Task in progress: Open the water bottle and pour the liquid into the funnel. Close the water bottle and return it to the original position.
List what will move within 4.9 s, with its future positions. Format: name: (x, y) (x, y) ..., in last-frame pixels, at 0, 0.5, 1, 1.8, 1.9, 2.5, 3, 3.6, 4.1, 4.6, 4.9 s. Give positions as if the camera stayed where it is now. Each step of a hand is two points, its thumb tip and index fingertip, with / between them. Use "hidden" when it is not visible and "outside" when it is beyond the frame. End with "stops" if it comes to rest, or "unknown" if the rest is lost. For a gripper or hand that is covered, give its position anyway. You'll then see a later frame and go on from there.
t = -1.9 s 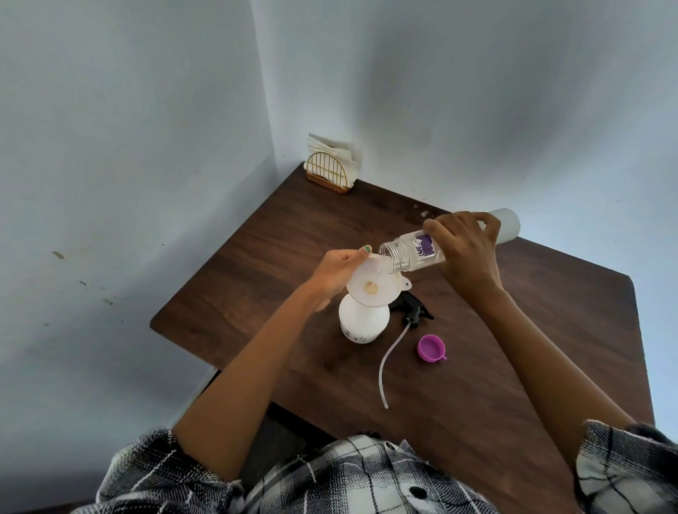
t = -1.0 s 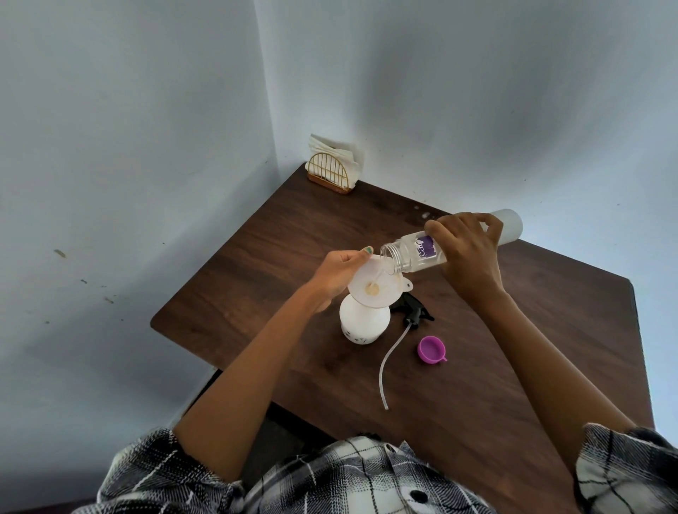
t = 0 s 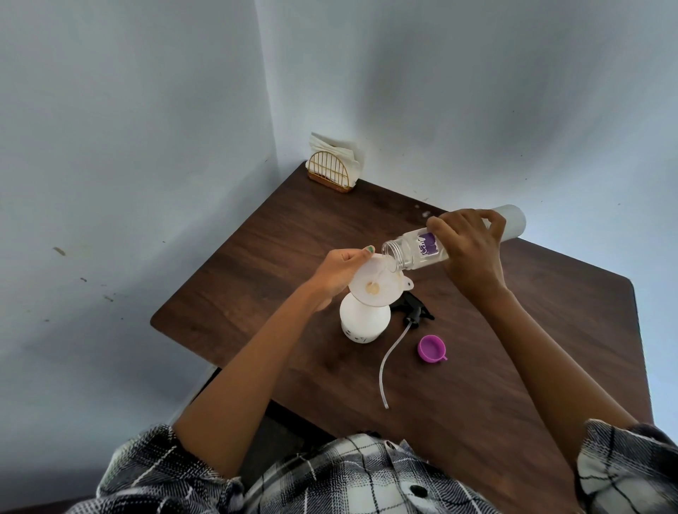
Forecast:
clear water bottle: (451, 240) (451, 238) (453, 238) (453, 239) (453, 239) (439, 250) (459, 213) (437, 175) (415, 167) (405, 174) (398, 161)
purple bottle cap: (431, 349) (431, 349) (431, 349) (431, 349) (431, 349) (431, 349) (431, 349) (431, 349) (433, 350) (449, 337) (450, 160)
left hand: (371, 247)/(375, 267) (371, 247)/(376, 266) (373, 248)/(369, 273) (372, 250)/(373, 269) (373, 251)/(375, 270) (367, 238)/(377, 258) (370, 201)/(370, 207) (461, 171)/(445, 145) (441, 162)/(426, 146) (433, 166)/(415, 151) (427, 138)/(406, 121)
right hand: (436, 241)/(433, 223) (436, 241)/(434, 223) (438, 242)/(436, 224) (434, 243)/(435, 225) (435, 244)/(434, 225) (430, 247)/(427, 234) (421, 213)/(454, 192) (412, 203)/(458, 155) (415, 349)/(436, 339) (429, 337)/(442, 332) (433, 143)/(442, 151)

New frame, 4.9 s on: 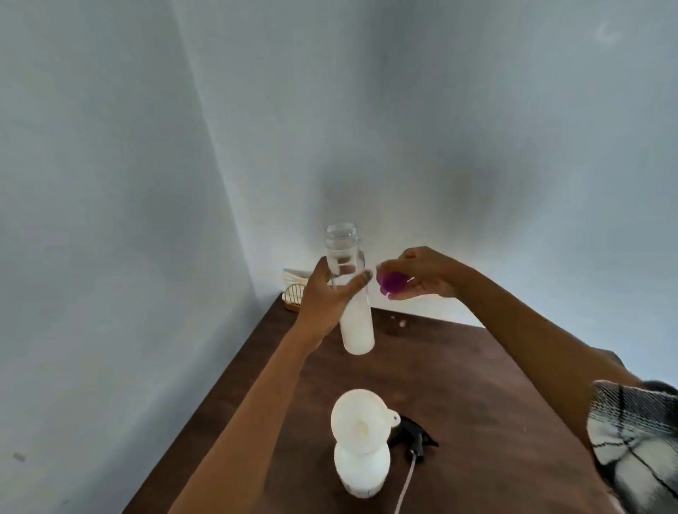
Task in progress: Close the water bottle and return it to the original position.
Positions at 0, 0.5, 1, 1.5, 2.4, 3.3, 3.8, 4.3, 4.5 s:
clear water bottle: (351, 290) (336, 273) (340, 278) (338, 284) (342, 290) (362, 311) (355, 280) (349, 280) (349, 280)
purple bottle cap: (394, 282) (324, 192) (340, 210) (340, 218) (340, 225) (360, 264) (354, 256) (346, 254) (349, 253)
left hand: (369, 270)/(350, 256) (357, 241)/(336, 226) (364, 250)/(341, 231) (361, 257)/(341, 237) (362, 261)/(341, 241) (373, 304)/(362, 284) (369, 293)/(345, 275) (364, 295)/(341, 280) (363, 297)/(340, 281)
right hand: (378, 270)/(388, 272) (326, 207)/(328, 187) (310, 218)/(349, 205) (312, 205)/(335, 215) (332, 232)/(321, 216) (365, 285)/(348, 264) (360, 265)/(348, 253) (353, 266)/(338, 248) (355, 266)/(337, 244)

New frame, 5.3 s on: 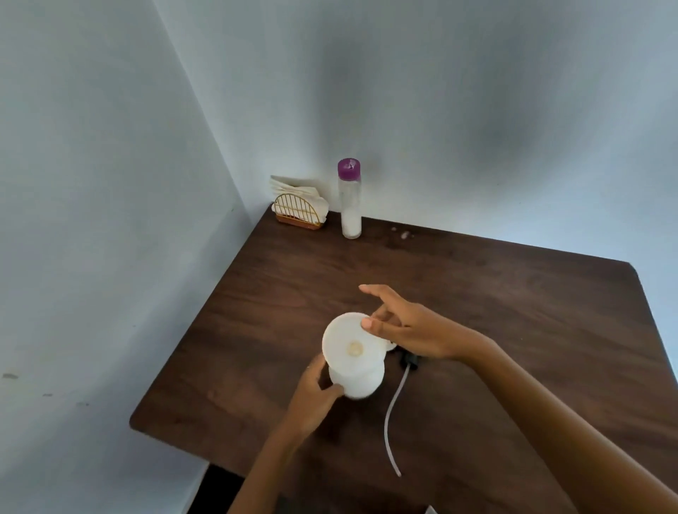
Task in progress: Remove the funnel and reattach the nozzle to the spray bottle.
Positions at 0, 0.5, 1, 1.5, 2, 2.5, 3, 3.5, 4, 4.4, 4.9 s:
white funnel: (354, 342) (357, 341) (354, 341) (355, 341) (353, 340) (357, 330) (394, 251) (400, 244) (399, 235) (412, 244) (412, 244)
black spray nozzle with tube: (409, 360) (409, 360) (409, 360) (409, 360) (409, 360) (409, 360) (409, 360) (409, 360) (409, 360) (409, 360) (406, 339)
left hand: (350, 384)/(338, 348) (363, 376)/(343, 344) (363, 377)/(343, 346) (363, 378)/(343, 347) (364, 378)/(343, 346) (348, 379)/(342, 347) (384, 245)/(376, 234) (407, 251)/(386, 236) (405, 248)/(381, 230) (373, 273)/(374, 261) (343, 376)/(343, 344)
right hand: (359, 320)/(357, 285) (379, 318)/(361, 295) (379, 322)/(365, 297) (382, 323)/(369, 296) (378, 323)/(369, 297) (383, 308)/(374, 290) (416, 246)/(412, 233) (405, 262)/(412, 226) (400, 254)/(411, 215) (429, 268)/(442, 233) (396, 345)/(423, 330)

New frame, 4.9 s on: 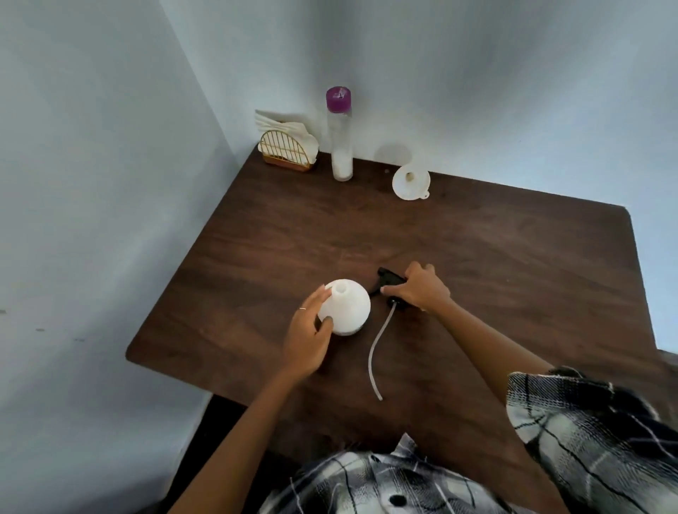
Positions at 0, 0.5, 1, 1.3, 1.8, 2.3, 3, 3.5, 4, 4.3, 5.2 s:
black spray nozzle with tube: (391, 283) (403, 280) (405, 171) (393, 148) (381, 150) (355, 211) (329, 279) (326, 281) (334, 289) stops
white spray bottle: (344, 306) (344, 306) (344, 306) (344, 306) (344, 306) (344, 306) (349, 321) (349, 321) (344, 321) (349, 322) (348, 328)
left hand: (328, 318)/(328, 287) (316, 306)/(316, 286) (350, 275)/(356, 268) (340, 266)/(342, 258) (334, 262)/(334, 255) (346, 291)/(344, 286) (349, 301)/(335, 284) (347, 297)/(334, 286) (351, 310)/(333, 286) (346, 309)/(335, 292) (345, 309)/(332, 294)
right hand: (382, 289)/(410, 276) (403, 275)/(413, 273) (402, 179)/(422, 167) (390, 165)/(419, 142) (377, 170)/(411, 144) (352, 226)/(368, 196) (330, 296)/(338, 277) (325, 297)/(335, 282) (323, 304)/(337, 290) (330, 308)/(334, 287) (326, 306)/(346, 290)

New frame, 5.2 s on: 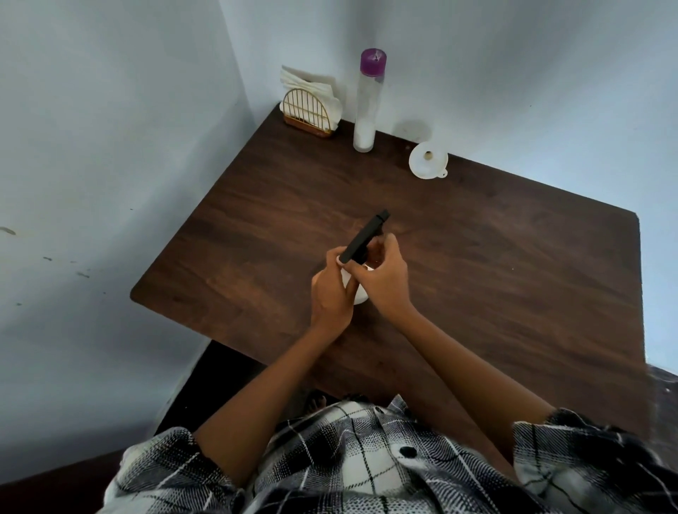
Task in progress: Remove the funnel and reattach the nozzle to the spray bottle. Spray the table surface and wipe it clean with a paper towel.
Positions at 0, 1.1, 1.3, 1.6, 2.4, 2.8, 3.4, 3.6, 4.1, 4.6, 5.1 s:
black spray nozzle with tube: (363, 237) (377, 250) (410, 253) (419, 245) (389, 245) (408, 264) (420, 227) (440, 213) (498, 144) (508, 115) (508, 118)
white spray bottle: (356, 287) (357, 295) (387, 309) (409, 322) (408, 333) (426, 353) (404, 295) (415, 272) (474, 192) (481, 165) (482, 168)
left hand: (358, 266)/(347, 250) (374, 279)/(357, 272) (404, 312)/(385, 287) (419, 314)/(402, 297) (417, 312)/(413, 313) (435, 329)/(434, 334) (417, 291)/(390, 267) (430, 270)/(404, 245) (481, 209)/(455, 184) (489, 189)/(460, 161) (472, 203)/(455, 184)
right hand: (342, 258)/(364, 245) (349, 247)/(371, 231) (391, 244)/(387, 242) (400, 235)/(384, 247) (381, 221)/(366, 242) (403, 239)/(391, 259) (398, 254)/(407, 238) (418, 238)/(429, 222) (480, 160)/(491, 155) (489, 136)/(496, 133) (492, 176)/(503, 173)

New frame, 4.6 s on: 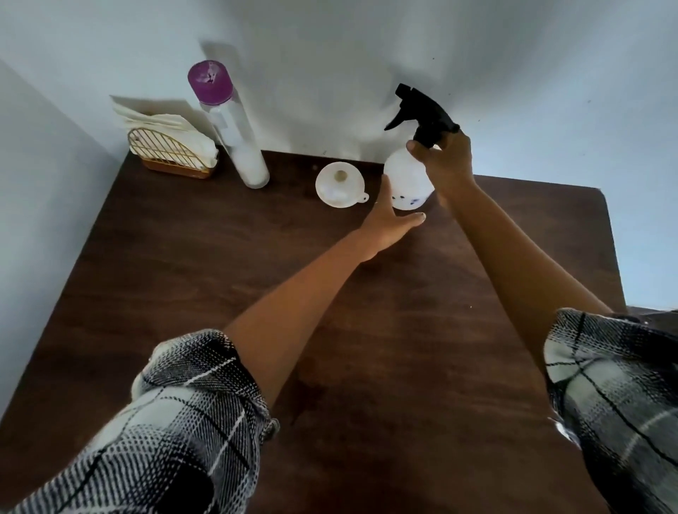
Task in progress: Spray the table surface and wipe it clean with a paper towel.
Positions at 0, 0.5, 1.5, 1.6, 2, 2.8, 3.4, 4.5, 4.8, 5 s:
white paper towel: hidden hidden hidden hidden (156, 131) (167, 132) (154, 123) (98, 69) (61, 69) (36, 99)
left hand: (424, 216)/(382, 178) (402, 253)/(379, 220) (146, 205)/(155, 202) (141, 190)/(150, 178) (141, 141)/(141, 119) (148, 135)/(149, 113) (155, 120)/(160, 116) (149, 115)/(138, 112) (77, 118)/(80, 99) outside/(95, 129)
right hand: (408, 146)/(415, 140) (423, 203)/(436, 191) (141, 190)/(136, 192) (147, 172)/(147, 173) (176, 134)/(172, 129) (191, 124)/(185, 118) (177, 111)/(156, 103) (136, 18)/(117, 7) (94, 11)/outside (48, 44)/(9, 20)

